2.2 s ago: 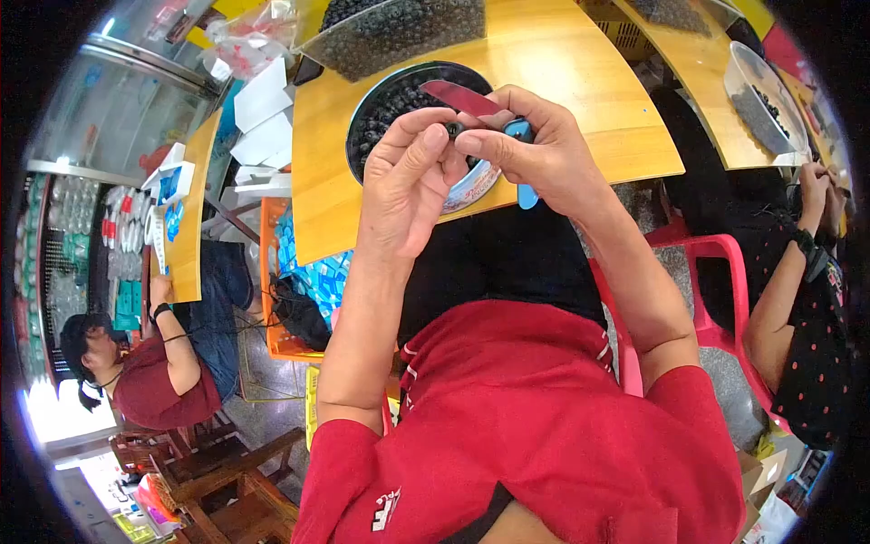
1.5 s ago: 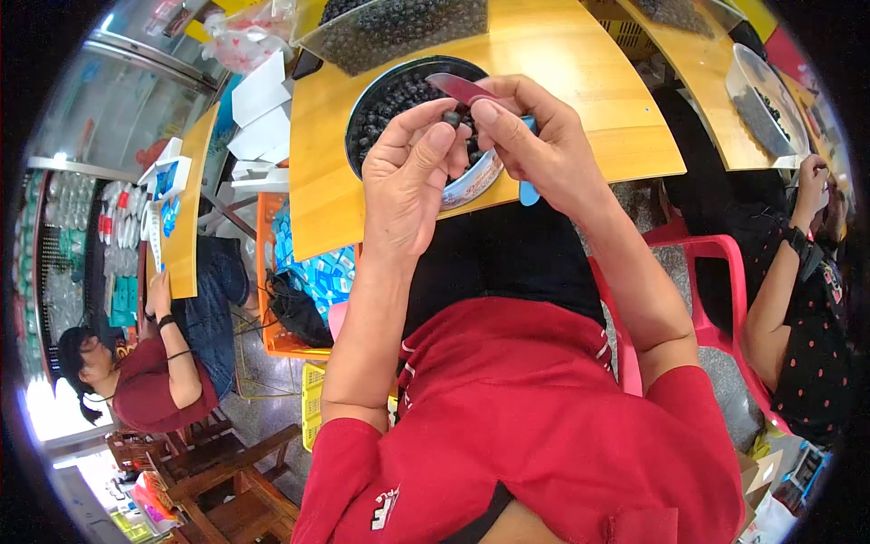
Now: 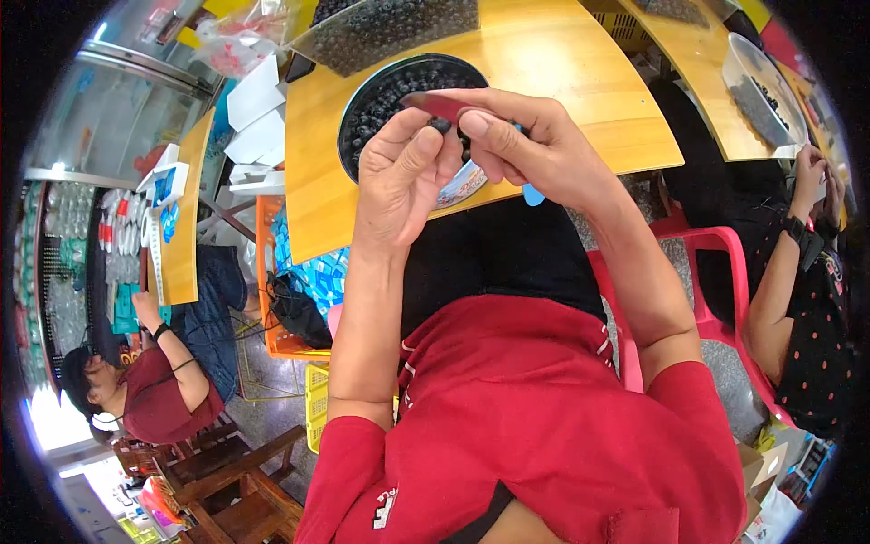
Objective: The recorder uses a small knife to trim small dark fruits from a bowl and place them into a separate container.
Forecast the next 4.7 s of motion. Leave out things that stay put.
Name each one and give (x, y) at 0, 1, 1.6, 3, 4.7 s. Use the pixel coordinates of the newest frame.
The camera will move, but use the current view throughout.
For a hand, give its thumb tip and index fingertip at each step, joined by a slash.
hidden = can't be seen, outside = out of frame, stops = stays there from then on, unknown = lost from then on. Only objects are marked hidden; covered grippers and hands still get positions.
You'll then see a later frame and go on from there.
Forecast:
small dark round fruit: (439, 125) hidden (423, 119) hidden (417, 114)
left hand: (419, 135)/(430, 105) (426, 134)/(435, 109) (403, 129)/(421, 95) (408, 130)/(416, 103) (400, 127)/(414, 98)
right hand: (472, 114)/(437, 94) (471, 126)/(431, 112) (471, 112)/(432, 113) (463, 122)/(424, 105) (461, 119)/(437, 129)

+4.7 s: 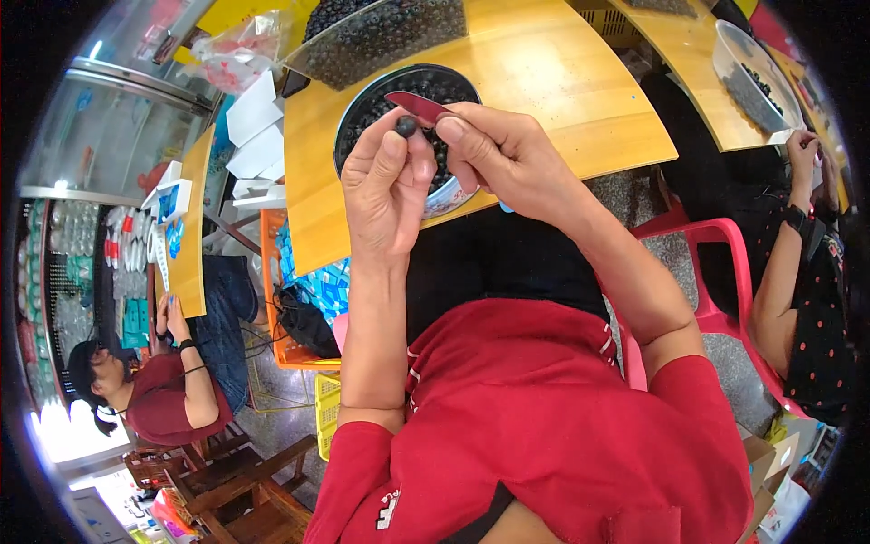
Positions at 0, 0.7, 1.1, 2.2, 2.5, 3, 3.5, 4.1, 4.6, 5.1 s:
small knife with blue handle: (446, 118) (440, 126) (447, 121) (494, 104) (482, 113) (485, 109) (488, 109) (492, 107) (460, 120) (449, 119)
small dark round fruit: (405, 126) (403, 132) (413, 133) (438, 138) (426, 128) (433, 124) (439, 120) (440, 125) (418, 125) (421, 125)
left hand: (389, 140)/(402, 110) (395, 139)/(401, 110) (410, 138)/(418, 116) (439, 151)/(430, 121) (436, 142)/(416, 114) (436, 127)/(432, 114) (433, 123)/(440, 111) (442, 138)/(433, 119) (411, 136)/(414, 111) (409, 135)/(411, 113)
right hand: (447, 129)/(425, 139) (446, 133)/(426, 128) (451, 128)/(419, 110) (460, 109)/(448, 103) (452, 121)/(450, 132) (456, 120)/(443, 119) (460, 118)/(442, 116) (460, 117)/(445, 115) (452, 126)/(430, 82) (452, 122)/(422, 98)

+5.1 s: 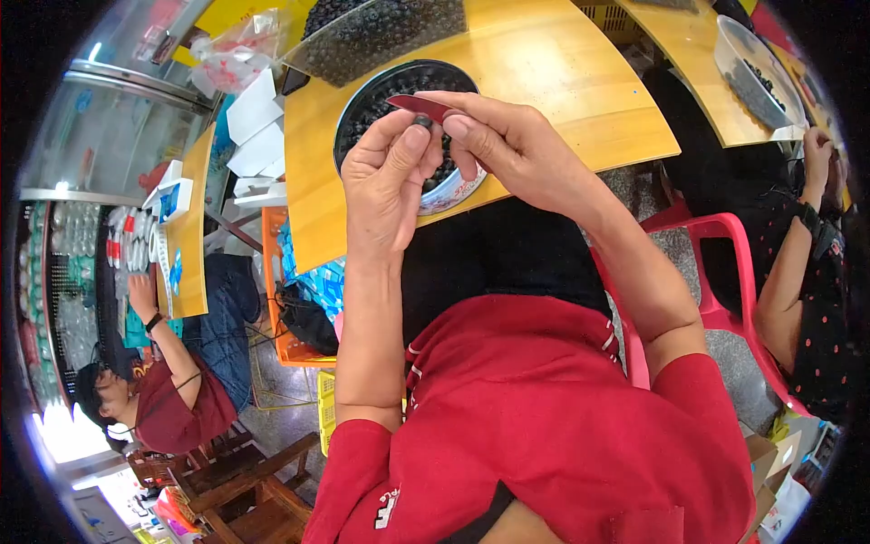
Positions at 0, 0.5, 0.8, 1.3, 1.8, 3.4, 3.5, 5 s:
small knife with blue handle: (450, 116) (446, 119) (448, 119) (441, 123) (443, 134) (444, 127) (445, 124) (489, 110)
small dark round fruit: (421, 122) (416, 128) (421, 134) (413, 132) hidden (419, 140) (421, 142) hidden
left hand: (410, 132)/(412, 110) (409, 137)/(411, 108) (412, 146)/(409, 116) (404, 144)/(408, 114) (424, 145)/(422, 115) (409, 152)/(418, 125) (409, 155)/(419, 127) (444, 144)/(436, 111)
right hand: (453, 119)/(423, 95) (451, 120)/(415, 105) (450, 122)/(414, 106) (446, 127)/(415, 103) (449, 131)/(412, 110) (458, 132)/(414, 108) (458, 131)/(415, 109) (461, 114)/(454, 122)

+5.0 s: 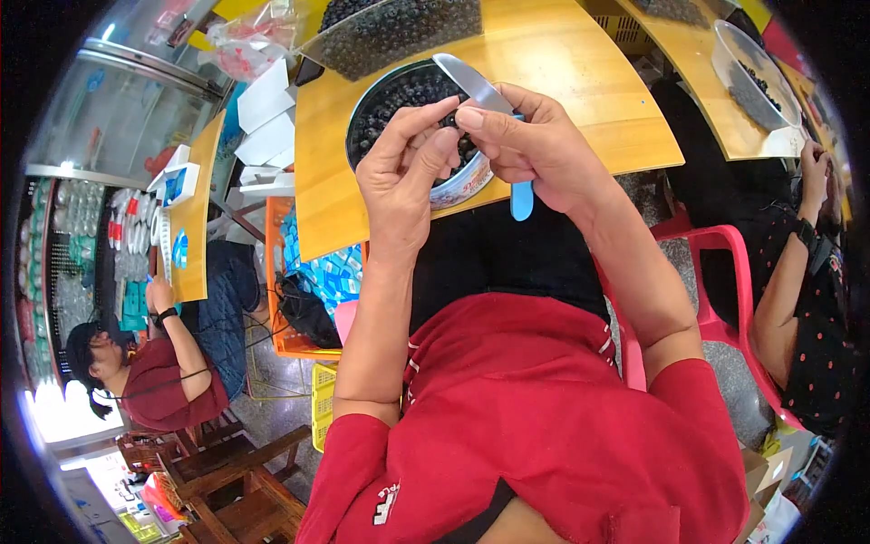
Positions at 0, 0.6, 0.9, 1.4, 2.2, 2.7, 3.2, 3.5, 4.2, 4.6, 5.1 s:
small knife with blue handle: (500, 107) (480, 93) (464, 107) (466, 115) (511, 93) (505, 87) (520, 86) (521, 84) (491, 109) stops
small dark round fruit: hidden (444, 123) (448, 124) (445, 130) (273, 238) hidden hidden hidden hidden hidden hidden
left hand: (456, 138)/(450, 106) (444, 132)/(447, 113) (447, 137)/(443, 116) (443, 139)/(440, 122) (259, 226)/(280, 229) (307, 375)/(306, 372) (395, 142)/(400, 128) (435, 133)/(434, 125) (455, 143)/(449, 122) (463, 141)/(458, 111) (451, 145)/(443, 114)
right hand: (474, 110)/(466, 117) (484, 93)/(460, 93) (470, 112)/(442, 104) (469, 118)/(438, 109) (503, 85)/(476, 80) (504, 81)/(484, 72) (515, 76)/(495, 76) (515, 76)/(494, 75) (466, 116)/(461, 116) (474, 120)/(462, 122) (476, 121)/(460, 122)

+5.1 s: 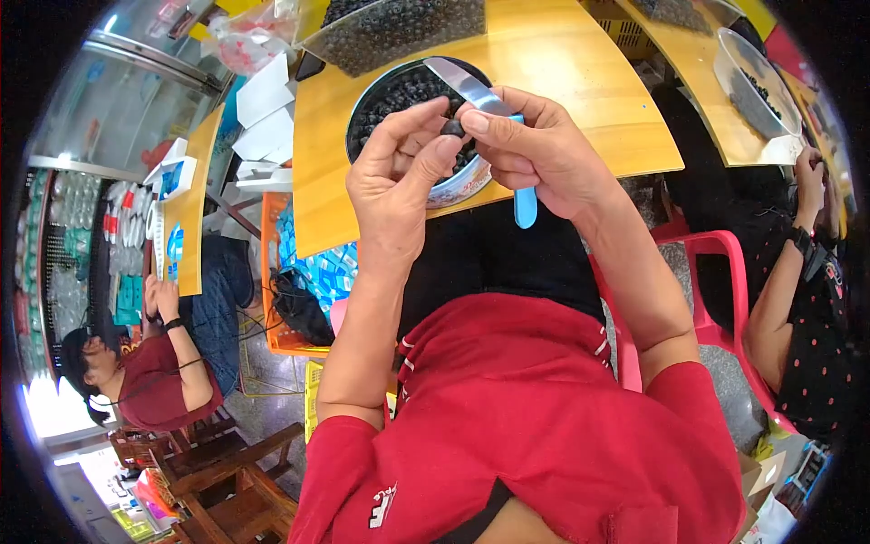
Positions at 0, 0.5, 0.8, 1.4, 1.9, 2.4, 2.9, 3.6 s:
small knife with blue handle: (496, 107) (466, 116) (463, 120) (464, 119) (464, 116) (468, 111) stops
small dark round fruit: (453, 129) (434, 127) (435, 129) (433, 129) (429, 128) (435, 123) (434, 118) (429, 112)
left hand: (454, 143)/(446, 112) (430, 134)/(435, 118) (429, 136)/(433, 119) (427, 132)/(431, 118) (420, 138)/(429, 116) (425, 131)/(432, 110) (423, 124)/(427, 99) (422, 123)/(427, 95)
right hand: (481, 119)/(464, 120) (475, 118)/(444, 95) (466, 128)/(437, 105) (470, 122)/(435, 106) (470, 120)/(437, 113) (471, 116)/(441, 106) (470, 114)/(440, 110) (471, 114)/(439, 95)

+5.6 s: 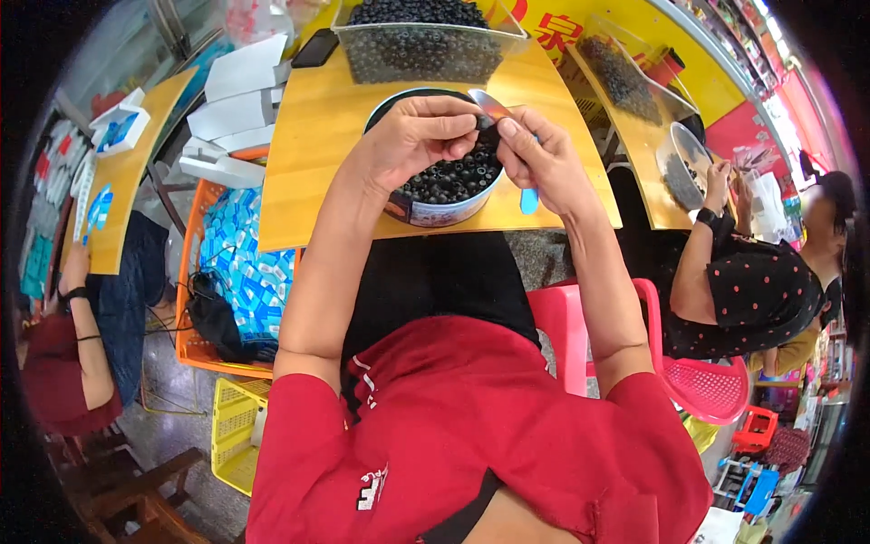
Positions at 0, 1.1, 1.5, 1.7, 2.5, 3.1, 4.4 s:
small knife with blue handle: (511, 124) (492, 105) (483, 94) (484, 93) (503, 89) (496, 90) (487, 106)
small dark round fruit: (483, 122) (462, 84) (452, 79) (453, 79) (460, 88) (465, 95) (462, 102)
left hand: (468, 116)/(483, 116) (454, 91)/(469, 78) (446, 84)/(462, 69) (441, 82)/(457, 67) (450, 89)/(468, 77) (456, 91)/(469, 88) (446, 102)/(457, 93)
right hand: (509, 121)/(491, 118) (496, 100)/(470, 96) (484, 93)/(462, 83) (485, 92)/(461, 83) (477, 81)/(469, 76) (480, 78)/(475, 92) (488, 103)/(465, 98)

